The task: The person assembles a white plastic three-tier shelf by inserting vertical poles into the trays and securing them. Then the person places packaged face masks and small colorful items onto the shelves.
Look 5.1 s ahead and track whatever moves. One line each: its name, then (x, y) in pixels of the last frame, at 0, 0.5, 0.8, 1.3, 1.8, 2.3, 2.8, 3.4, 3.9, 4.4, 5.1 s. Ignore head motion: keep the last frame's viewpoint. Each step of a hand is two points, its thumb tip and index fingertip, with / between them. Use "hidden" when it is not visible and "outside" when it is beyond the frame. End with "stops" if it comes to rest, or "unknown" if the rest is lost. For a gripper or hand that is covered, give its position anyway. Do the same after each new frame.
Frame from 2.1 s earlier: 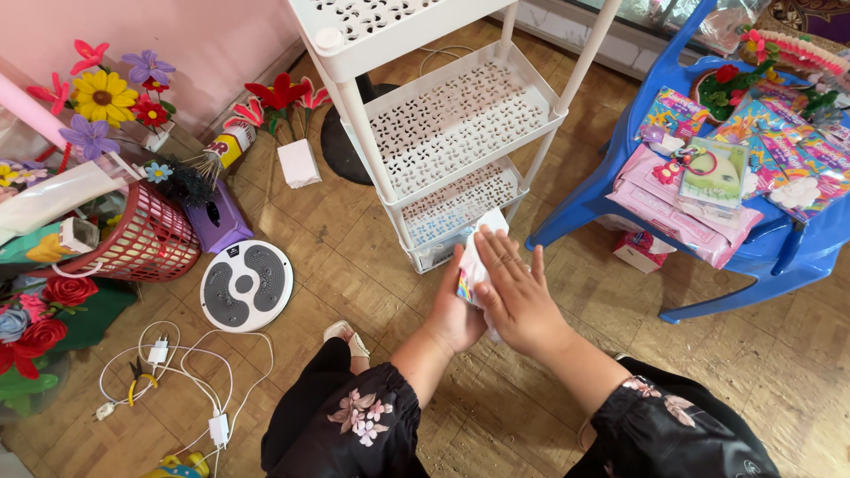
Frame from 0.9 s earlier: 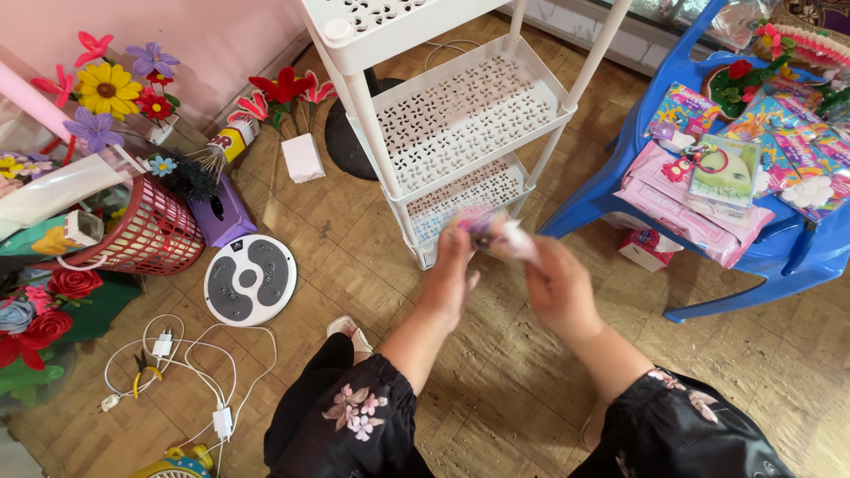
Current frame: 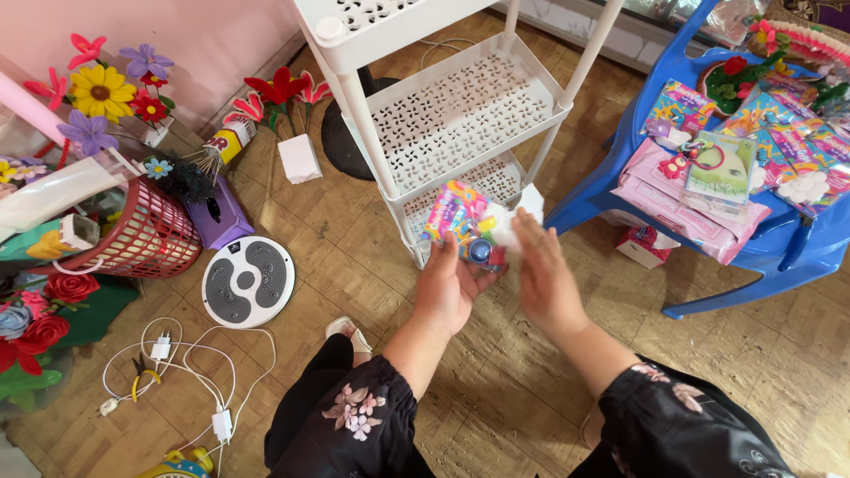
white wipe: (515, 219) (549, 289) (535, 276) (524, 211) (479, 175) hidden hidden hidden (434, 170) (467, 171) (491, 166)
colorful packet with multicolored pieces: (464, 226) (496, 243) (502, 232) (502, 156) (443, 154) (409, 128) (398, 128) (393, 123) stops
left hand: (447, 234)/(464, 221) (475, 249)/(481, 229) (465, 250)/(470, 231) (353, 196)/(357, 185) (370, 164)/(375, 154) (380, 154)/(374, 149) (387, 162)/(377, 143) (382, 169)/(370, 153) (340, 148)/(341, 141) (343, 175)/(336, 156) (405, 204)/(388, 185)
right hand: (527, 262)/(514, 225) (530, 251)/(528, 237) (528, 233)/(526, 226) (530, 162)/(528, 154) (478, 129)/(483, 113) (448, 161)/(442, 137) (439, 162)/(432, 149) (431, 169)/(425, 155) (447, 153)/(445, 122) (483, 165)/(472, 134) (499, 175)/(492, 150)

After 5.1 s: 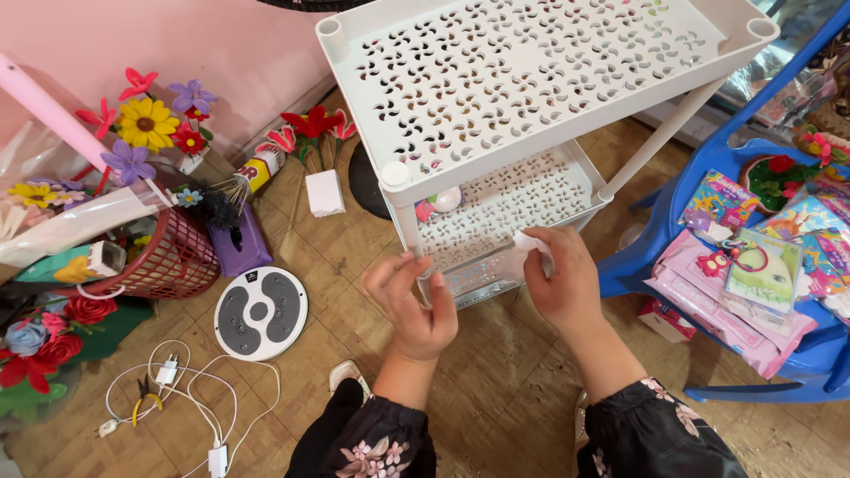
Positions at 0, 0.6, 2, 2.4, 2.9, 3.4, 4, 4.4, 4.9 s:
white wipe: (527, 244) (517, 260) (535, 291) (524, 299) (536, 310) (583, 324) (631, 313) (638, 300) (652, 275)
left hand: (436, 277)/(422, 260) (463, 290)/(462, 281) (498, 315)/(507, 302) (492, 311)/(499, 299) (519, 308)/(512, 300) (537, 317)/(526, 316) (537, 312)/(532, 311) (549, 291)/(545, 289) (550, 287)/(545, 288)
right hand: (534, 253)/(529, 229) (534, 257)/(527, 232) (559, 282)/(567, 271) (551, 286)/(560, 278) (538, 312)/(540, 277) (616, 317)/(610, 306) (672, 281)/(662, 294) (670, 259)/(679, 261) (678, 239)/(697, 225)

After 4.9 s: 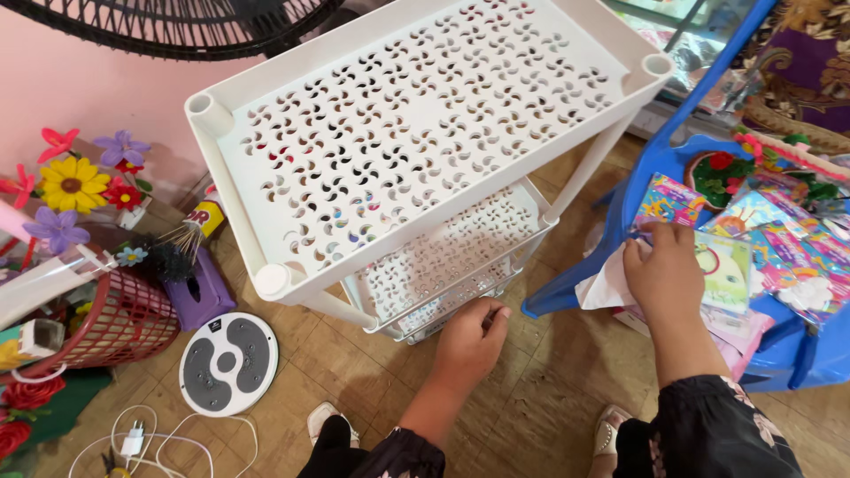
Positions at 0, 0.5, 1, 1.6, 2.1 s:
white wipe: (608, 281) (608, 269) (612, 272) (531, 458) (530, 334)
colorful packet with purple piece: (668, 207) (665, 210) (642, 208) (491, 350) (492, 377)
left hand: (506, 312)/(502, 312) (478, 316)/(475, 313) (498, 332)/(495, 329) (475, 330)/(490, 320) (464, 353)/(495, 346)
right hand: (628, 242)/(644, 227) (632, 231)/(655, 226) (654, 238)/(668, 227) (501, 425)/(501, 375) (555, 345)/(537, 332)

